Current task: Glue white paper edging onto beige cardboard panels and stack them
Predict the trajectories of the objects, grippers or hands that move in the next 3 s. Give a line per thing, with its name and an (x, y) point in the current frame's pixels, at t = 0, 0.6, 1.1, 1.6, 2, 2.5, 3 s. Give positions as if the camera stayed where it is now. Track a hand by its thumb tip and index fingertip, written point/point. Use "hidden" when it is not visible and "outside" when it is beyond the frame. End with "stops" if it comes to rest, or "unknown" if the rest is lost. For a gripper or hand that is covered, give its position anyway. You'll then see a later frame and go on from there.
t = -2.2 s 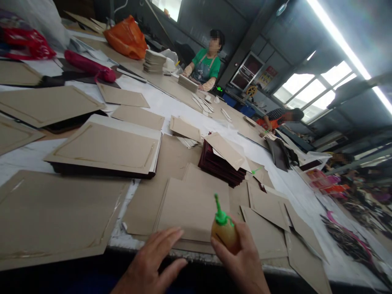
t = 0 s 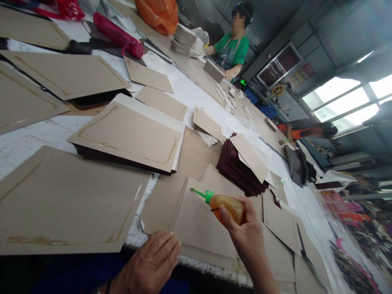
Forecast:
glue bottle with green nozzle: (225, 208) (225, 207) (227, 208) (229, 235) (227, 220) (227, 273) (250, 292)
right hand: (222, 207)/(231, 203) (220, 205)/(229, 202) (222, 205)/(230, 202) (222, 233)/(230, 226) (220, 216)/(229, 212) (221, 274)/(229, 259) (244, 289)/(250, 276)

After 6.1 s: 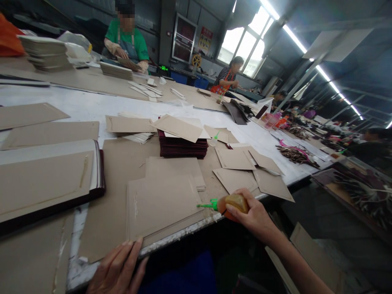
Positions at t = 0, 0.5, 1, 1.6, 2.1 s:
glue bottle with green nozzle: (232, 206) (219, 183) (213, 178) (213, 181) (213, 181)
right hand: (227, 206)/(231, 200) (224, 178)/(217, 176) (212, 179)/(217, 172) (210, 209)/(201, 205) (201, 202)/(203, 204)

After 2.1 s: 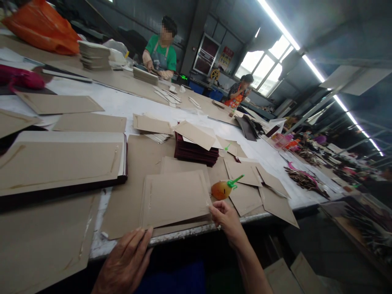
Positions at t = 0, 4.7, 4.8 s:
glue bottle with green nozzle: (221, 190) (225, 197) (213, 207)
beige cardboard panel: (176, 198) (132, 111) (132, 111)
left hand: (147, 250)/(158, 232) (144, 252)/(154, 238) (144, 252)/(152, 237)
right hand: (210, 207)/(212, 210) (219, 199)/(228, 187) (210, 211)/(215, 192)

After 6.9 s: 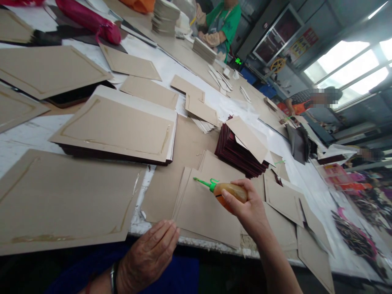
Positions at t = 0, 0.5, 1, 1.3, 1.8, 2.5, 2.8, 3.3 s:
glue bottle with green nozzle: (230, 194) (229, 192) (229, 190) (231, 203) (230, 206) (230, 241) (229, 251) (255, 266)

